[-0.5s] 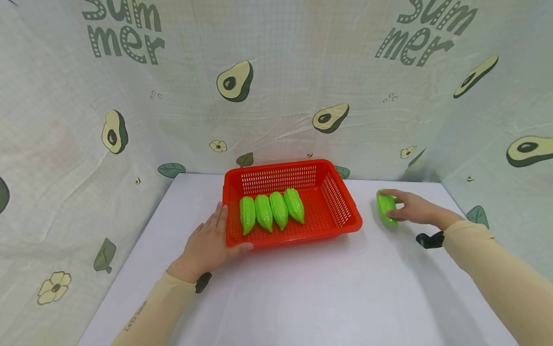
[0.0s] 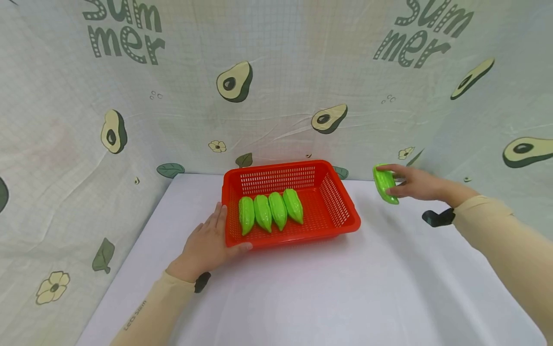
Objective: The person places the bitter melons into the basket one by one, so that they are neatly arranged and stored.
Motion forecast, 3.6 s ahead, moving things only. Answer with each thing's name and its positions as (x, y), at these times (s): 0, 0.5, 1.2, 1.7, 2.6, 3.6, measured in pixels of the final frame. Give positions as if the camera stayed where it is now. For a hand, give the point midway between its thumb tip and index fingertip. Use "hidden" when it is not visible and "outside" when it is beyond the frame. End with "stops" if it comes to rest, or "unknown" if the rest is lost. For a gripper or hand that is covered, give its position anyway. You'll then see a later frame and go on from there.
green bitter melon: (385, 185) (345, 174) (312, 191) (307, 200) stops
right hand: (385, 182) (344, 172) (308, 191) (304, 199) (302, 203) unknown

